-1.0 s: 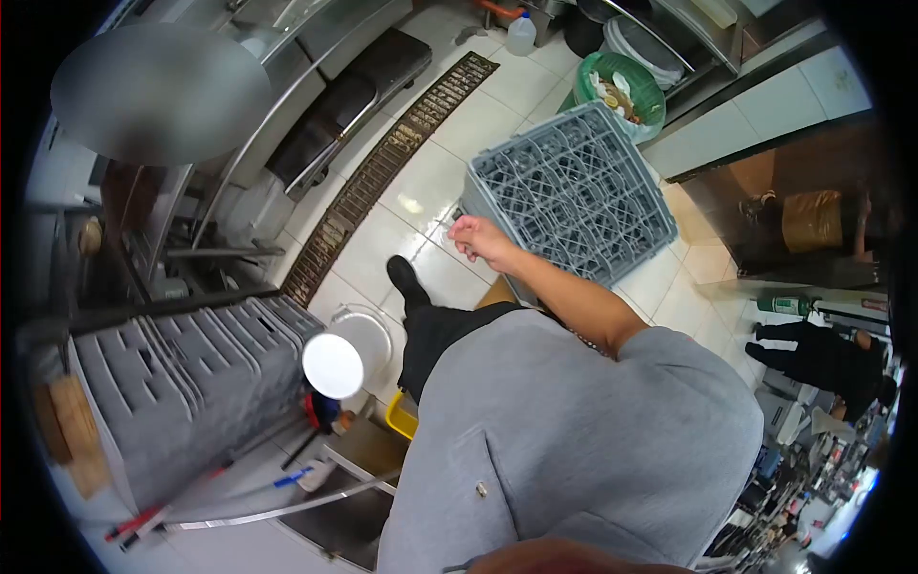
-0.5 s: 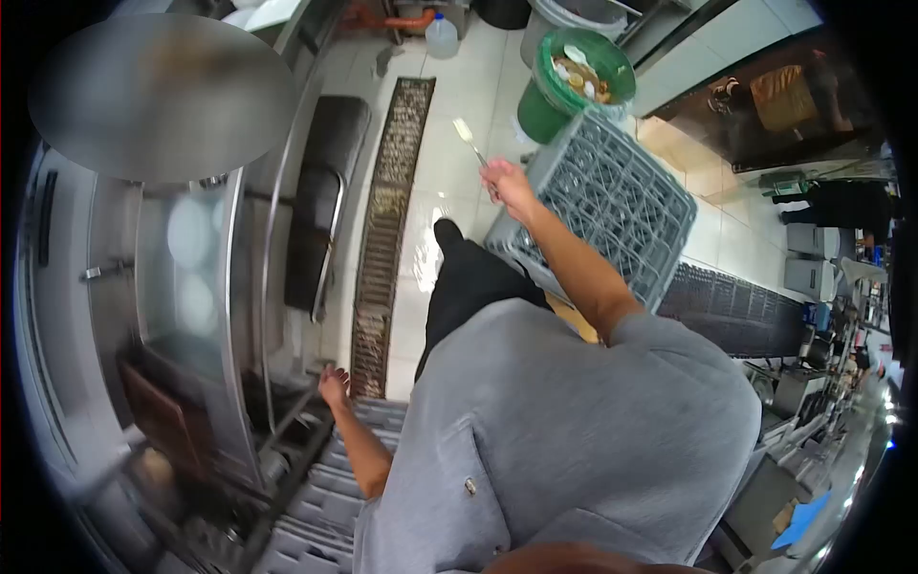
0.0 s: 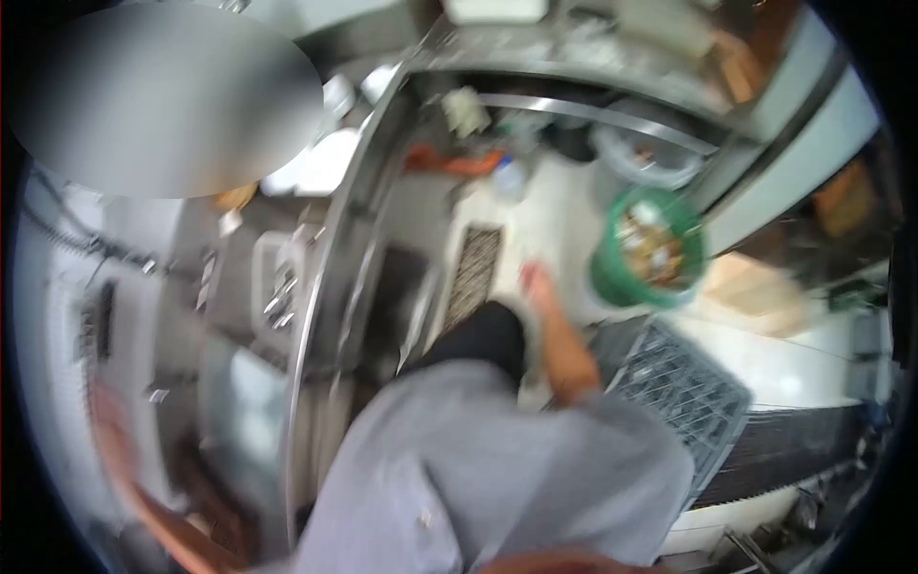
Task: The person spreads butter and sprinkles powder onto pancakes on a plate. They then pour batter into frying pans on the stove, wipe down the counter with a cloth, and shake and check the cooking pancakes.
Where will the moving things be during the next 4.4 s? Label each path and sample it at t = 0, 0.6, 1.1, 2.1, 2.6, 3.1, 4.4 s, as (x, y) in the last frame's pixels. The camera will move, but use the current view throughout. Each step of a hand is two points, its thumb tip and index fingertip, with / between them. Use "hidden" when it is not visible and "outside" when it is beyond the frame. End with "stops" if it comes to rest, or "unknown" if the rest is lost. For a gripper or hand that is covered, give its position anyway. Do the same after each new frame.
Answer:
small spatula with pale head: (546, 329) (568, 264) outside hidden hidden hidden hidden
left hand: (173, 416)/(172, 402) (348, 294)/(351, 284) (214, 10)/outside unknown
right hand: (522, 278)/(515, 286) (561, 276)/(559, 273) outside (599, 501)/(610, 484) outside outside (804, 515)/(800, 516)

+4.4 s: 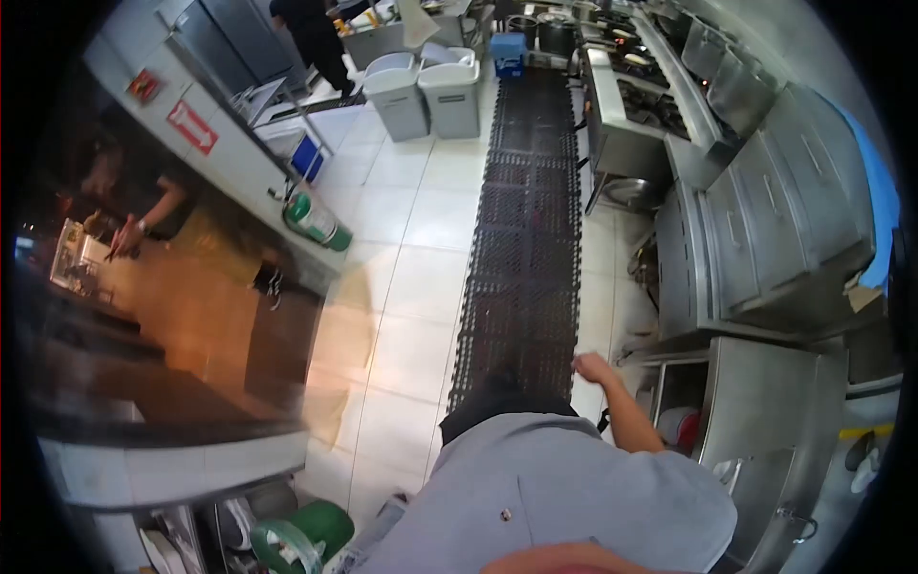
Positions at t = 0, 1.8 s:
left hand: (410, 507)/(407, 510) (472, 77)/(471, 79)
right hand: (573, 363)/(575, 361) (578, 64)/(577, 66)

